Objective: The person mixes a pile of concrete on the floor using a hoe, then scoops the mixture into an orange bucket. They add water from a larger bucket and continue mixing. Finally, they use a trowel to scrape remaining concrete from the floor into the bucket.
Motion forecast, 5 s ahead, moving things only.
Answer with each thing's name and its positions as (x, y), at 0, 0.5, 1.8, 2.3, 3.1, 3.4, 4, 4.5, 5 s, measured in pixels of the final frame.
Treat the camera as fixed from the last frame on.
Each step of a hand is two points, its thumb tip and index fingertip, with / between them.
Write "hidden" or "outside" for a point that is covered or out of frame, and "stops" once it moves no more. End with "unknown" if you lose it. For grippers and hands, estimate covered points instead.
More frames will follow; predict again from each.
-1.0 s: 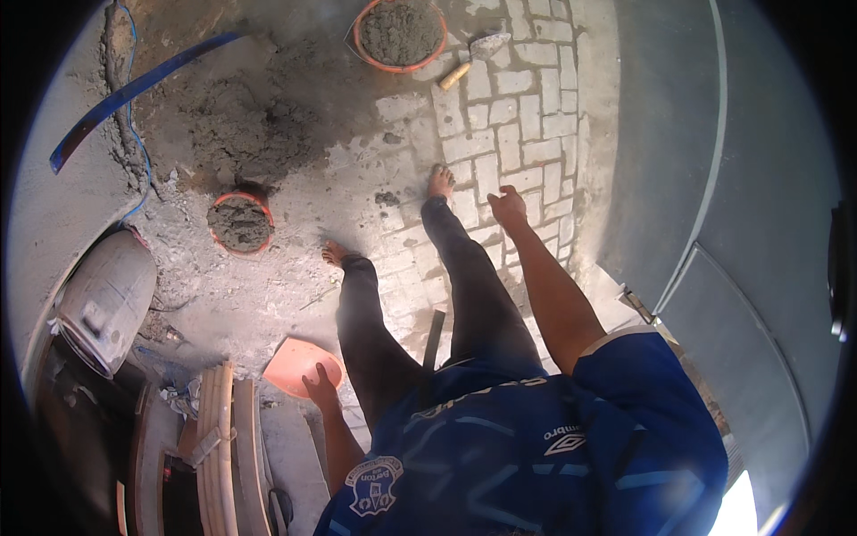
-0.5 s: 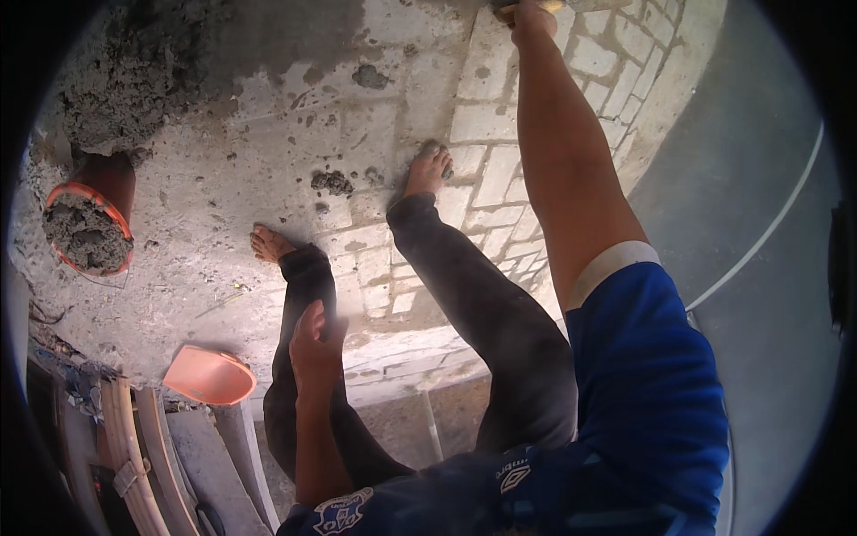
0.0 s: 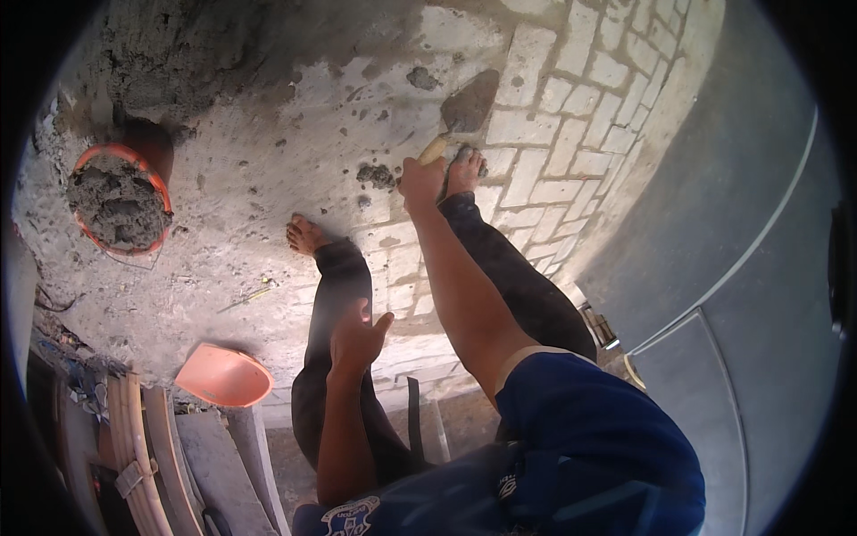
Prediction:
wooden-handled metal trowel: (455, 123) (415, 186) (460, 225) (488, 207) (475, 223) (466, 230) (514, 196) (473, 227) (425, 229)
left hand: (390, 317)/(361, 302) (379, 319)/(355, 305) (415, 204)/(405, 198) (424, 187)/(425, 180) (414, 184)/(416, 177) (419, 181)/(418, 178) (419, 197)/(418, 191) (386, 241)/(387, 230) (218, 351)/(216, 351)
right hand: (405, 159)/(422, 156) (379, 221)/(393, 219) (438, 267)/(459, 264) (455, 252)/(471, 251) (453, 251)/(459, 257) (451, 252)/(455, 259) (498, 215)/(500, 221) (458, 230)/(462, 237) (394, 262)/(404, 259)

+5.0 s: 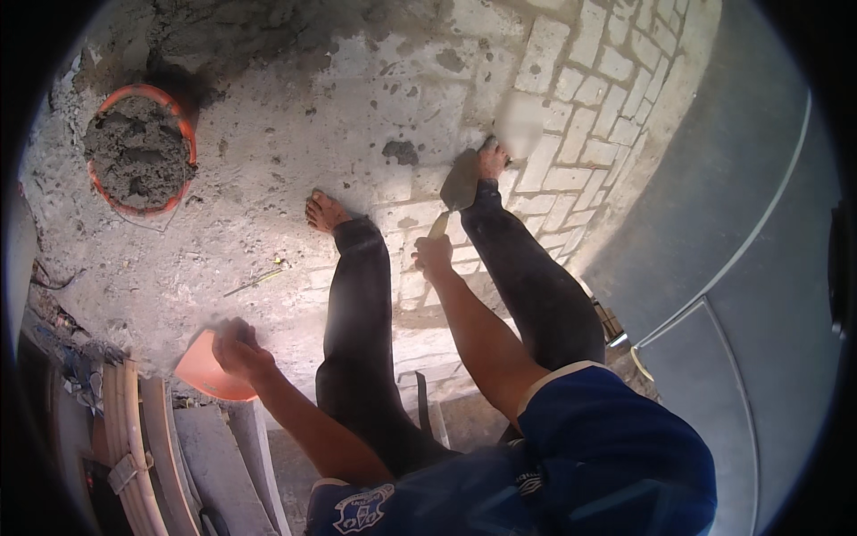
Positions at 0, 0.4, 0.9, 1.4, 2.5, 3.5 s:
wooden-handled metal trowel: (453, 200) (385, 184) (315, 93) (663, 171) outside outside
left hand: (228, 323)/(226, 323) (201, 330)/(199, 329) (199, 325)/(199, 324) (188, 382)/(187, 413) (142, 227)/(170, 236) (117, 216)/(126, 206)
right hand: (413, 239)/(423, 237) (336, 201)/(345, 200) (299, 162)/(324, 148) (622, 204)/(629, 208) outside outside

